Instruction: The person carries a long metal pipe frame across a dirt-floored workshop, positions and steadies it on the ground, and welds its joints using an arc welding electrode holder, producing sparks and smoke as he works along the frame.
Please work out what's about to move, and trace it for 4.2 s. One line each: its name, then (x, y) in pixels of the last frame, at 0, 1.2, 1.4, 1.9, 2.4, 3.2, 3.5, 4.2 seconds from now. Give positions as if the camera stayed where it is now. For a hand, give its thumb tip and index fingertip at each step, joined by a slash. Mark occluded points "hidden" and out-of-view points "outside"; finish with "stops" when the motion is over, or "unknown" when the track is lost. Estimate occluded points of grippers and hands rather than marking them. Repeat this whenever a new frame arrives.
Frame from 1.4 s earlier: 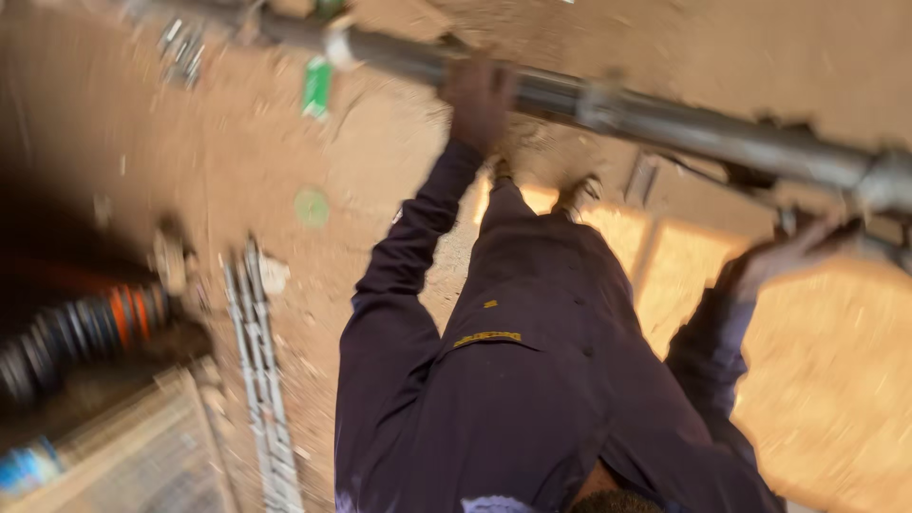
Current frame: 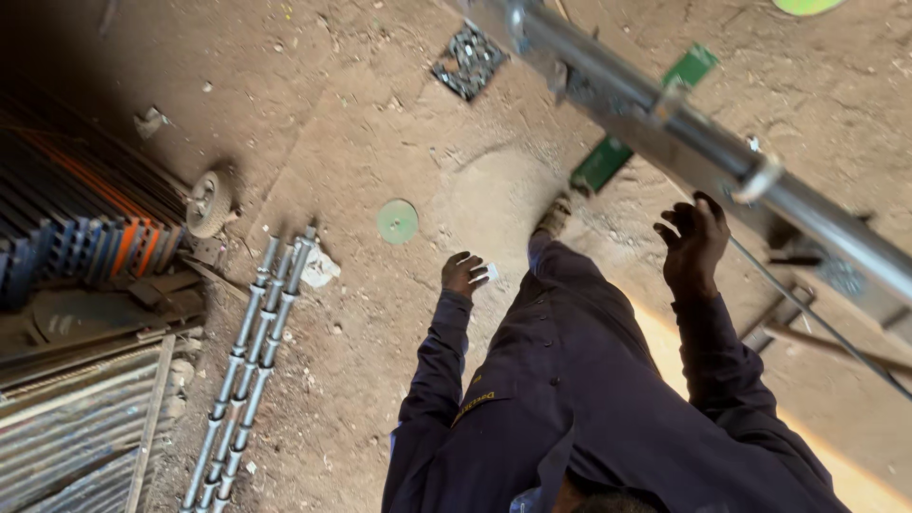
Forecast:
long steel pipe: (698, 135) (618, 119) (621, 118) (594, 116) (587, 117) (554, 96) (485, 56) (486, 23)
flared metal cup collar: hidden (665, 123) (666, 125) (653, 112) (664, 110) (664, 110) (664, 110) (683, 135)
left hand: (476, 256)/(468, 248) outside outside outside outside outside outside outside
right hand: (702, 203)/(694, 193) (680, 159)/(674, 163) (686, 157)/(674, 163) (672, 147)/(663, 156) (697, 185)/(707, 207) unknown

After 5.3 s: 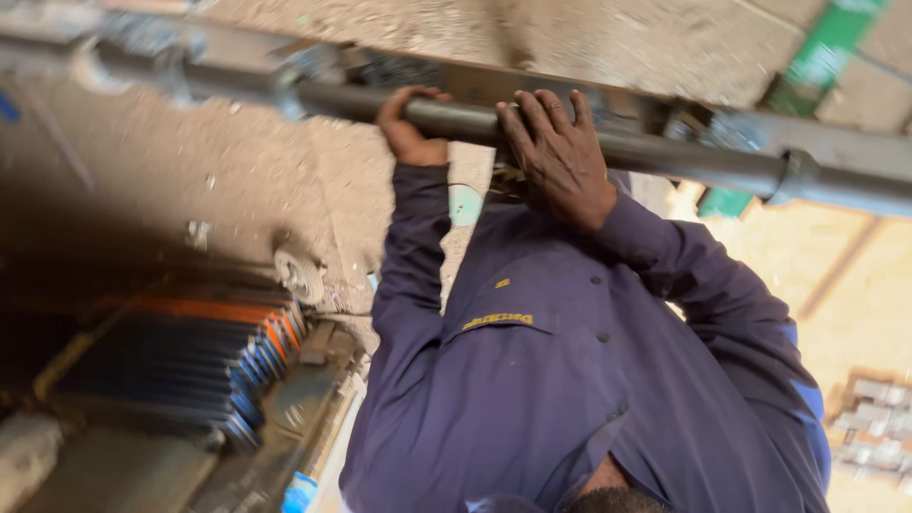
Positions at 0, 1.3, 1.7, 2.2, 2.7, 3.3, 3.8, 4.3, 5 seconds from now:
long steel pipe: (463, 123) (489, 74) (430, 96) (336, 87) (353, 86) (248, 51) (192, 42) (204, 44) (325, 41)
flared metal cup collar: (520, 131) (589, 123) (589, 123) (589, 123) (589, 123) hidden hidden hidden hidden
grey metal ring collar: (292, 93) hidden (255, 73) (326, 82) (383, 88) (305, 77) (316, 69) hidden hidden
flared metal cup collar: (174, 74) hidden (171, 59) (159, 54) (251, 67) (259, 53) (274, 48) (314, 59) hidden
grey metal ring collar: (94, 64) (94, 64) (94, 64) (94, 64) (94, 64) (59, 38) (51, 34) (121, 37) hidden
flared metal cup collar: hidden hidden outside outside outside outside (22, 20) outside hidden
left hand: (403, 91)/(410, 91) (334, 123)/(292, 105) (251, 89)/(236, 24) (240, 88)/(227, 45) (292, 101)/(285, 48) (239, 68)/(223, 15) (70, 31)/(52, 2) (46, 30)/outside (20, 15)/outside
right hand: (528, 155)/(520, 101) (555, 134)/(575, 69) (340, 125)/(318, 50) (367, 98)/(376, 54) (409, 124)/(412, 45) (286, 95)/(275, 15) (213, 61)/(225, 42) (262, 70)/(265, 50) (138, 41)/(140, 23)

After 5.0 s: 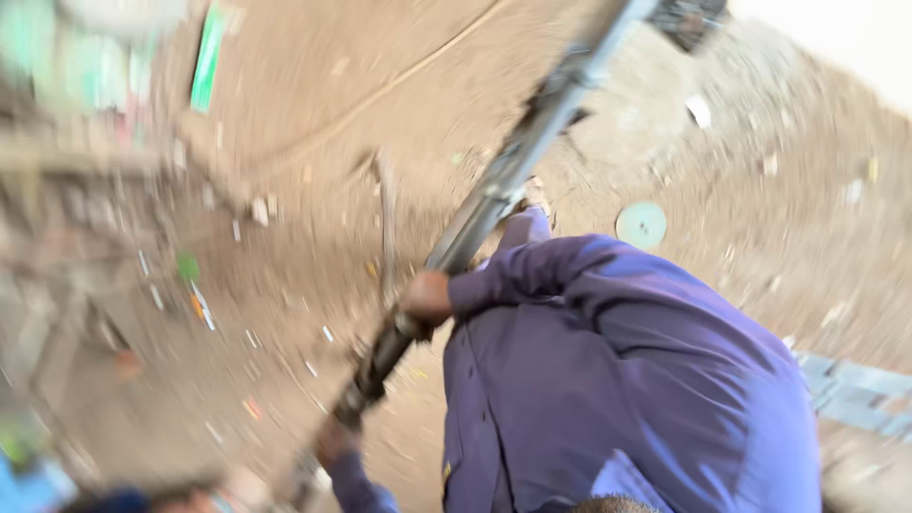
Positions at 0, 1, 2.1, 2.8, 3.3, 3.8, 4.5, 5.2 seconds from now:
long steel pipe: (492, 200) (517, 146) outside stops
left hand: (364, 408)/(329, 395) (332, 377)/(308, 361) (854, 44)/(892, 24) outside outside outside outside outside
right hand: (425, 328)/(418, 314) (451, 319)/(427, 299) (823, 77)/(839, 62) outside outside outside outside outside

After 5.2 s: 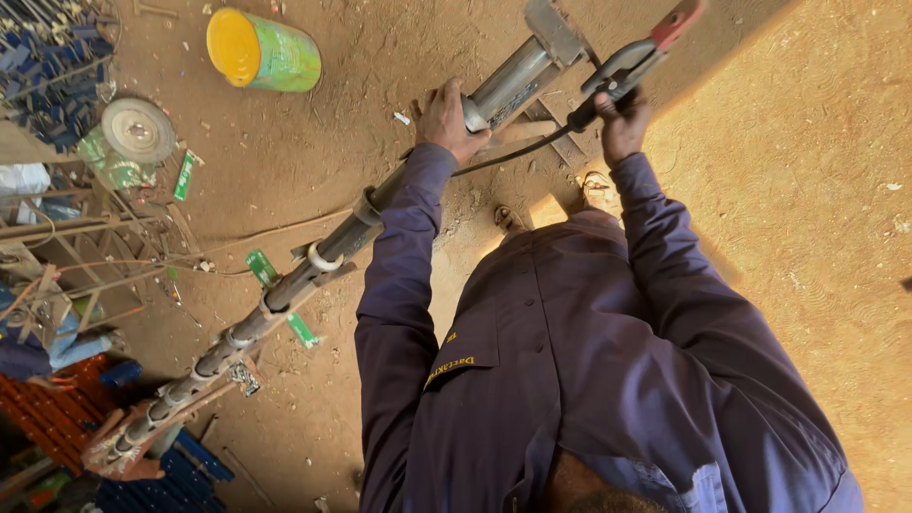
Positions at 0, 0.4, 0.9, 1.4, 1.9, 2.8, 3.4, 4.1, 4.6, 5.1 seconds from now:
red-tipped welding electrode holder: (634, 61) (765, 73) (739, 170) (608, 203) (579, 174) (596, 146) (623, 200) (674, 36) (617, 70) (575, 100)
left hand: (487, 133)/(461, 76) (490, 128)/(467, 78) (501, 122)/(476, 77) (510, 120)/(486, 80) (506, 123)/(478, 79) (512, 108)/(457, 40) (531, 104)/(492, 48) (511, 122)/(482, 75) (512, 139)/(471, 107) (462, 358)/(448, 358)
right hand: (596, 87)/(611, 72) (734, 97)/(753, 60) (710, 219)/(745, 168) (570, 247)/(640, 199) (554, 230)/(616, 164) (584, 172)/(634, 108) (611, 200)/(639, 159) (655, 60)/(689, 22) (624, 57)/(640, 19) (526, 248)/(526, 238)

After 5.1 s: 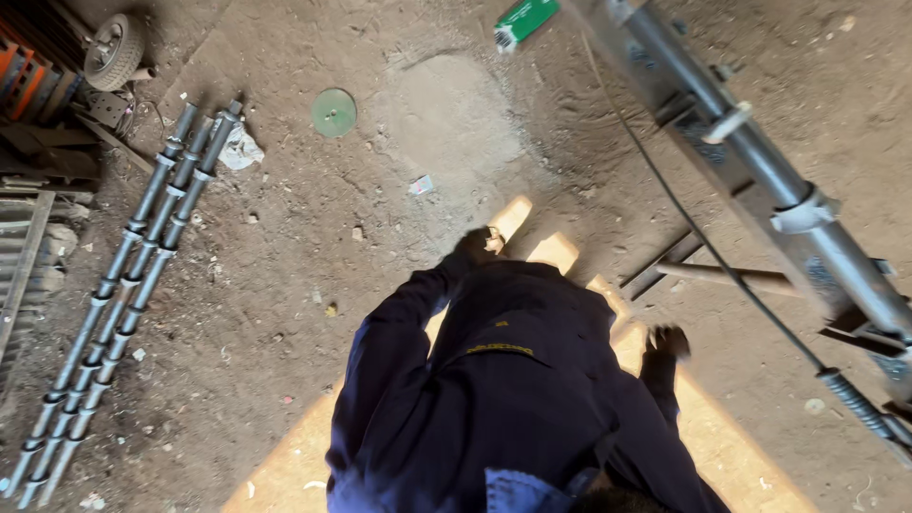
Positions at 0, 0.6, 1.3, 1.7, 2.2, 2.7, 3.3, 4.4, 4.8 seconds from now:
long steel pipe: (734, 128) (734, 128) (734, 128) (734, 128) (422, 2) (404, 16) (385, 24) outside outside
left hand: (507, 249)/(499, 229) (410, 114)/(413, 114) outside outside outside outside outside outside outside
right hand: (645, 316)/(652, 313) (518, 115)/(515, 116) outside outside outside outside outside outside outside

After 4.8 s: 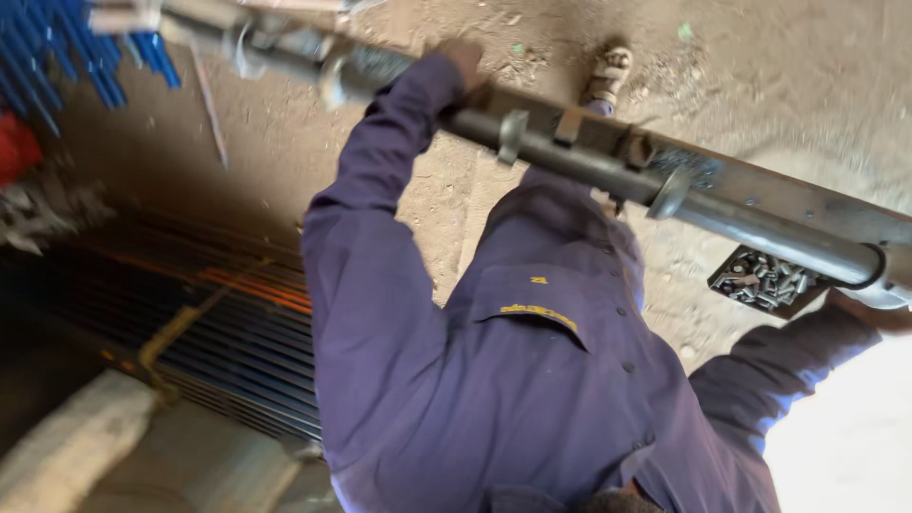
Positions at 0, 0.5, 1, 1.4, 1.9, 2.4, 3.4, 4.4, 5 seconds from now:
long steel pipe: (613, 178) (872, 98) stops
left hand: (498, 78)/(475, 59) (715, 265)/(731, 257) (809, 421)/(821, 419) outside outside outside outside outside outside
right hand: outside/(907, 247) (760, 371)/(755, 357) (786, 412)/(784, 399) (798, 449)/(790, 436) outside outside outside outside outside

